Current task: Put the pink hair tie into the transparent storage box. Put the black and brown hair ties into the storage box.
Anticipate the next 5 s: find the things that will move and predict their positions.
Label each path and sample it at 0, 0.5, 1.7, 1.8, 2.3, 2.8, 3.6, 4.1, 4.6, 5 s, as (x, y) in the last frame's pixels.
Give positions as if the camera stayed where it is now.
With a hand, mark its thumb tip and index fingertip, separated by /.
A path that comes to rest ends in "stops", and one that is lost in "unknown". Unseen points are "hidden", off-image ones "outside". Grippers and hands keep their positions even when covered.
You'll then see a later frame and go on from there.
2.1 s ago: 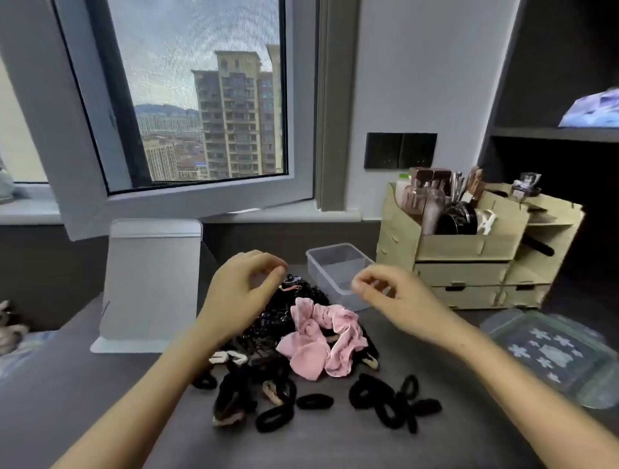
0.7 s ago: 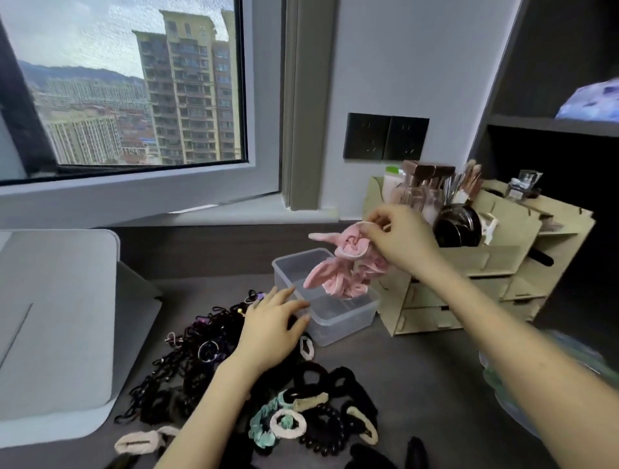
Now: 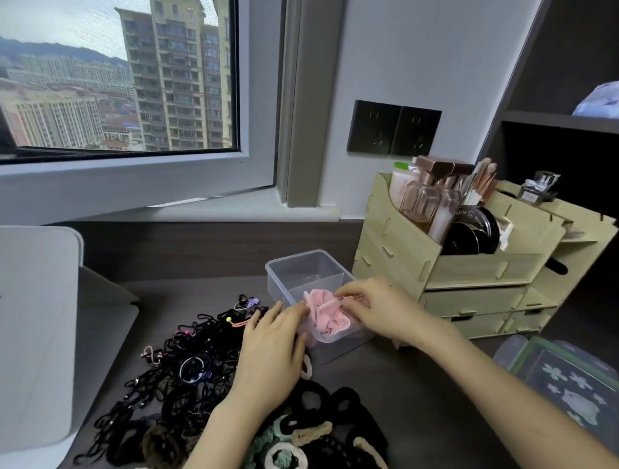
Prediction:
pink bow scrunchie: (329, 311) (333, 306) (332, 320) (381, 383) stops
transparent storage box: (317, 300) (317, 300) (317, 300) (317, 300) (317, 300) (317, 300) (317, 300) (317, 300) (317, 300) (343, 328)
bunch of black hair ties: (354, 414) (354, 414) (354, 414) (354, 414) (371, 407) (340, 293) hidden hidden hidden hidden
bunch of black and beige hair ties: (308, 425) (308, 425) (308, 425) (308, 425) (313, 417) (311, 415) (320, 328) (346, 312) (335, 323) (344, 349)
left hand: (299, 339)/(308, 311) (293, 345)/(314, 321) (280, 322)/(296, 294) (283, 323)/(302, 306) outside/(330, 393) (314, 434)/(322, 392) (320, 334)/(313, 342) (346, 322)/(343, 317) (330, 342)/(327, 335) (327, 373)/(330, 358)
right hand: (337, 302)/(328, 298) (317, 312)/(337, 342) (319, 316)/(320, 295) (340, 409)/(324, 359) (365, 435)/(356, 416) (335, 295)/(330, 288) outside/(366, 430) outside/(376, 467) outside outside

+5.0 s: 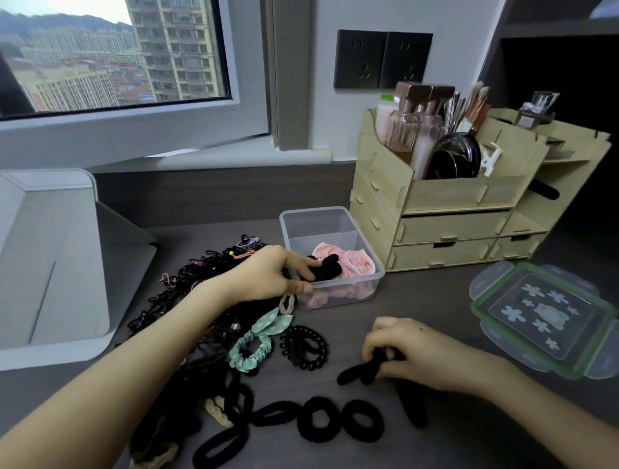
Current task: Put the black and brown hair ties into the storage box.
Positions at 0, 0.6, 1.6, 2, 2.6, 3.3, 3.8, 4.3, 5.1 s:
mint green scrunchie: (255, 345) (255, 345) (255, 345) (255, 345) (255, 345) (255, 345) (255, 345) (254, 358) (320, 271)
black spiral hair tie: (305, 347) (305, 347) (293, 352) (307, 340) (361, 251) (336, 253) hidden hidden hidden
bunch of thick black hair ties: (368, 368) (345, 256) hidden hidden hidden hidden hidden hidden hidden
left hand: (311, 287)/(315, 277) (307, 258)/(314, 255) (210, 429)/(225, 372) (196, 351)/(199, 347) (338, 242)/(339, 232) (330, 273)/(325, 273) (220, 343)/(225, 316) (207, 465)/(218, 351) (234, 357)/(244, 354)
right hand: (370, 370)/(362, 362) (343, 241)/(340, 226) (301, 384)/(297, 353) (319, 363)/(309, 347) (364, 254)/(361, 252) (349, 265)/(340, 256) (285, 411)/(256, 327) (252, 404)/(246, 375) (313, 257)/(310, 239)

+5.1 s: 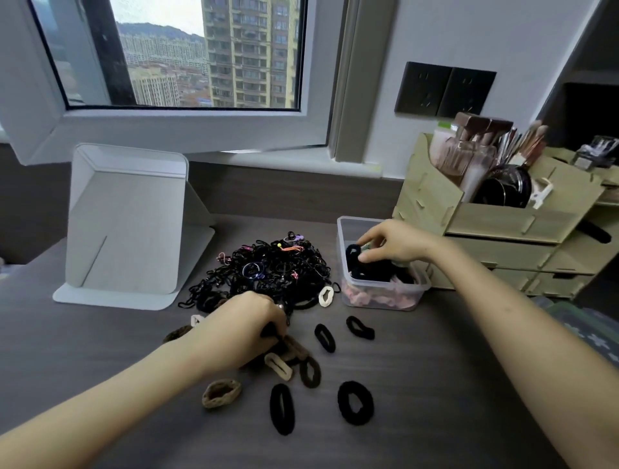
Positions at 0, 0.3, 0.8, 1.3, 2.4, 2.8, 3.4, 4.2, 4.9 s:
mint green scrunchie: (361, 271) (382, 251) (395, 251) (387, 257) (388, 268) stops
tan scrunchie hair tie: (221, 394) (221, 394) (221, 394) (221, 394) (221, 394) (221, 394) (244, 369) (335, 251) (370, 261)
bunch of brown and black hair ties: (309, 366) (309, 366) (309, 366) (309, 366) (309, 366) (309, 366) (306, 341) (393, 245) (386, 264)
left hand: (279, 329)/(287, 328) (319, 244)/(321, 239) (379, 249)/(383, 249) (379, 266)/(381, 257) (333, 268)/(334, 256) (253, 414)/(268, 325) (258, 361)/(258, 351) (340, 253)/(328, 256) (370, 256)/(370, 253)
right hand: (356, 257)/(354, 242) (382, 229)/(374, 227) (404, 248)/(395, 245) (385, 261)/(403, 290) (372, 299)/(358, 261) (324, 407)/(305, 317) (314, 347)/(308, 334) (395, 248)/(397, 248) (385, 270)/(376, 259)

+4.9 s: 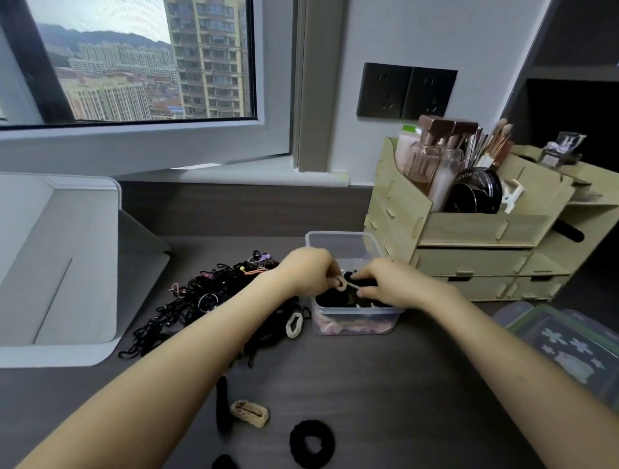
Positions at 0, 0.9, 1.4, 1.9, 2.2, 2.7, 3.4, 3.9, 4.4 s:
thick black ring hair tie: (312, 444) (298, 430) (301, 386) hidden hidden hidden hidden hidden hidden
black oval hair tie: (224, 462) outside (226, 454) (238, 434) (226, 407) (191, 346) (185, 312) (334, 263) hidden
tan scrunchie hair tie: (339, 282) (323, 293) (323, 293) hidden hidden hidden hidden hidden hidden
beige hair tie: (250, 413) (250, 413) (267, 388) (314, 308) (335, 274) (335, 274) (335, 274) hidden hidden
small white hair tie: (294, 325) (294, 325) (294, 325) (294, 325) (286, 323) (274, 320) (270, 318) (363, 273) (361, 261)
left hand: (339, 276)/(341, 271) outside/(267, 381) (239, 450)/(241, 403) (243, 435)/(253, 418) (225, 405)/(229, 401) (202, 352)/(207, 348) (195, 320)/(193, 322) (331, 263)/(344, 256) (309, 267)/(336, 260)
right hand: (357, 290)/(347, 276) (273, 463)/(252, 375) (275, 380)/(276, 375) (311, 275)/(314, 274) (317, 376)/(307, 360) (280, 353)/(283, 347) (271, 339)/(274, 340) (365, 270)/(365, 276) (386, 263)/(358, 257)

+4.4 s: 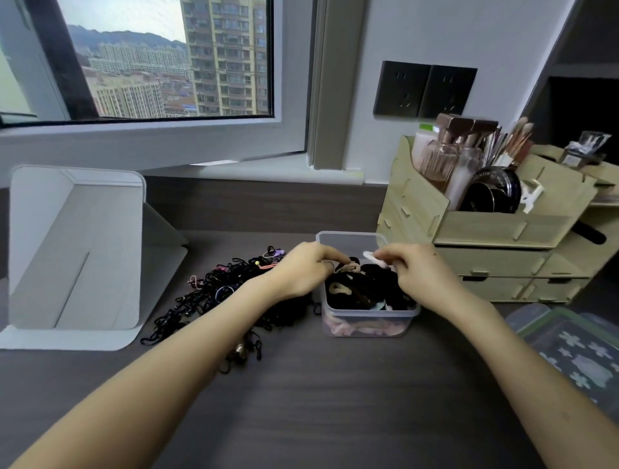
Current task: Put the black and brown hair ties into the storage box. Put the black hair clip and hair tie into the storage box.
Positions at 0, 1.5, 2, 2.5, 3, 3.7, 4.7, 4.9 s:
small white hair tie: (375, 258) (351, 279) (351, 279) hidden hidden hidden hidden hidden
white loop hair tie: (190, 373) (190, 373) (184, 379) (330, 293) (370, 299) stops
cream white hair tie: (161, 374) (161, 374) (159, 382) (179, 372) (338, 260) (371, 280) (358, 275) (356, 274)
brown and black hair tie pair: hidden (121, 403) (123, 402) (149, 385) (318, 258) (352, 265) hidden hidden
left hand: (324, 263)/(350, 257) (149, 400)/(159, 362) (155, 401)/(171, 366) (169, 371)/(177, 356) (325, 259)/(318, 253) (365, 283)/(369, 267) (226, 278)/(239, 274) (189, 314)/(194, 311)
right hand: (401, 260)/(372, 254) (289, 315)/(268, 287) (239, 404)/(218, 397) (339, 310)/(334, 302) (388, 274)/(366, 250) (397, 287)/(373, 273) (303, 280)/(292, 270) (262, 311)/(255, 298)

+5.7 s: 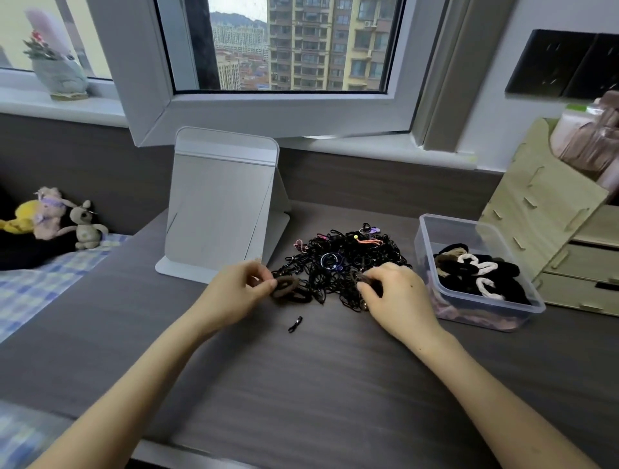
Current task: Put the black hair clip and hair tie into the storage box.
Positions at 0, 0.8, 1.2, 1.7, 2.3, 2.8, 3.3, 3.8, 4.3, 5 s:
transparent storage box: (476, 273) (476, 273) (476, 273) (476, 273) (476, 273) (476, 273) (476, 273) (476, 273) (482, 266) (502, 307)
bunch of dark brown and black hair ties: (289, 289) (293, 287) (306, 295) (303, 304) (417, 251) (460, 257) (457, 269) hidden hidden hidden
black hair tie: (369, 286) (324, 284) (348, 293) (368, 290) (494, 246) (513, 268) (487, 271) hidden hidden hidden
left hand: (274, 280)/(272, 286) (304, 284)/(293, 277) (294, 287)/(296, 283) (298, 306)/(298, 288) (418, 247)/(417, 234) (461, 247)/(472, 241) (459, 266)/(454, 272) (408, 233)/(425, 233) (354, 250)/(369, 252) (345, 268)/(360, 271)
right hand: (359, 278)/(359, 276) (318, 293)/(323, 291) (334, 300)/(343, 301) (357, 292)/(348, 280) (499, 243)/(499, 227) (518, 249)/(502, 240) (484, 274)/(469, 271) (472, 269)/(456, 258) (438, 309)/(448, 292) (529, 351)/(548, 348)

